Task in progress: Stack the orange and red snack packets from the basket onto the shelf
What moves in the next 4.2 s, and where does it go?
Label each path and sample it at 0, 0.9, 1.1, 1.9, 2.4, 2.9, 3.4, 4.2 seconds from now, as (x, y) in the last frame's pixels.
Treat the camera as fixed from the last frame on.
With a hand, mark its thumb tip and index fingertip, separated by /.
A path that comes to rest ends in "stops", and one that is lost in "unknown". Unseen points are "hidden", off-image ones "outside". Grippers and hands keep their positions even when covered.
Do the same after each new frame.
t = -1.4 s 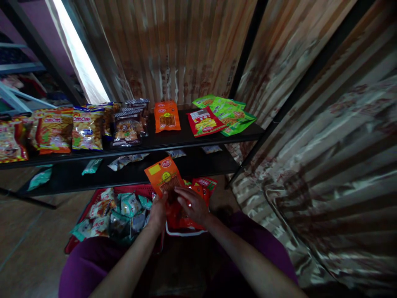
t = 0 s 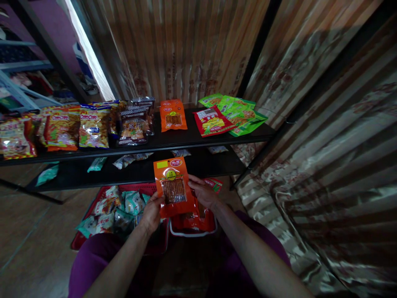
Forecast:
orange snack stick packet: (173, 187) (174, 185) (174, 184) (170, 187) (180, 189) (182, 188) (178, 131) (173, 115)
left hand: (168, 196)/(167, 189) (170, 194)/(169, 187) (170, 194)/(169, 187) (181, 206)/(180, 197) (168, 204)/(169, 196) (171, 203)/(173, 200) (168, 143)/(170, 141) (163, 123)/(162, 117)
right hand: (187, 182)/(184, 176) (191, 197)/(185, 178) (190, 196)/(185, 177) (181, 207)/(177, 191) (191, 196)/(187, 194) (193, 196)/(190, 192) (188, 134)/(187, 137) (184, 120)/(183, 119)

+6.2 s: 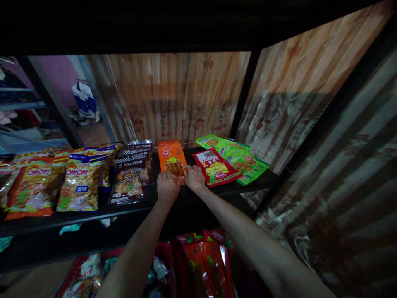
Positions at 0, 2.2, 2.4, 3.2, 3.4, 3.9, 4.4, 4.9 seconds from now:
orange snack stick packet: (198, 272) hidden hidden (195, 260) (191, 257) (191, 258) (190, 254) (186, 247)

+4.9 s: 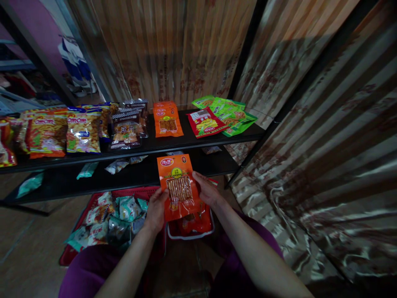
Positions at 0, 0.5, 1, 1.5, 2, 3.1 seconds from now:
orange snack stick packet: (179, 187) (172, 173) (173, 169) (175, 168) (175, 167) (177, 172)
left hand: (171, 189)/(171, 187) (166, 176)/(164, 173) (176, 191)/(170, 173) (177, 189)/(172, 173) (175, 189)/(171, 174) (174, 193)/(172, 181)
right hand: (191, 174)/(190, 174) (191, 192)/(187, 182) (191, 187)/(189, 177) (193, 188)/(190, 179) (191, 187)/(189, 179) (193, 184)/(189, 179)

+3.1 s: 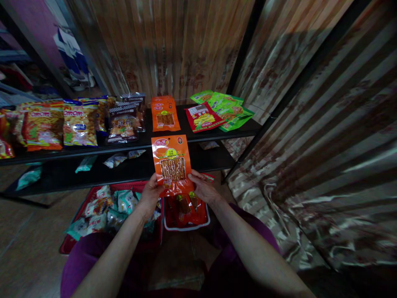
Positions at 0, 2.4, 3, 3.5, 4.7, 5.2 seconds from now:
orange snack stick packet: (172, 166) (171, 179) (176, 172) (169, 166) (177, 168) (182, 169)
right hand: (188, 176)/(185, 172) (185, 177)/(186, 174) (190, 173)/(190, 170) (186, 181)/(182, 172) (178, 192)/(174, 177) (190, 186)/(187, 177)

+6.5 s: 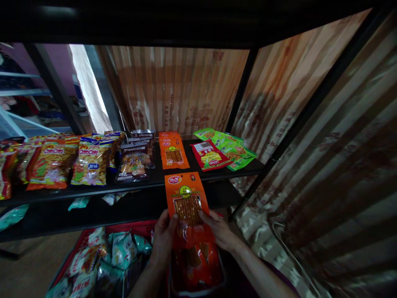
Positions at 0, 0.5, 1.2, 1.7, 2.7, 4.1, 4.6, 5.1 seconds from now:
orange snack stick packet: (188, 208) (183, 165) (175, 152) (174, 154) stops
orange snack stick packet: (205, 261) (205, 261) (205, 261) (205, 261) (205, 261) (205, 261) (195, 252) (186, 243)
left hand: (178, 214)/(179, 210) (176, 167)/(175, 166) (168, 153)/(169, 151) (166, 157)/(165, 153) (166, 160)/(166, 156) unknown
right hand: (200, 212)/(193, 212) (193, 172)/(191, 167) (181, 154)/(180, 149) (184, 160)/(184, 148) (184, 163)/(180, 159) unknown

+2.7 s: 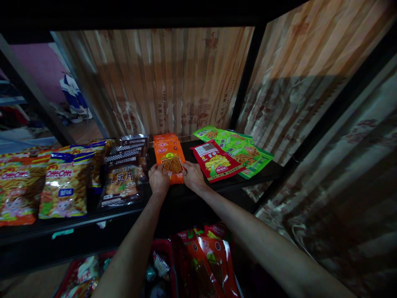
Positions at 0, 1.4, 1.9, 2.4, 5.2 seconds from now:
orange snack stick packet: (214, 267) (214, 267) (204, 264) (193, 261) (185, 256)

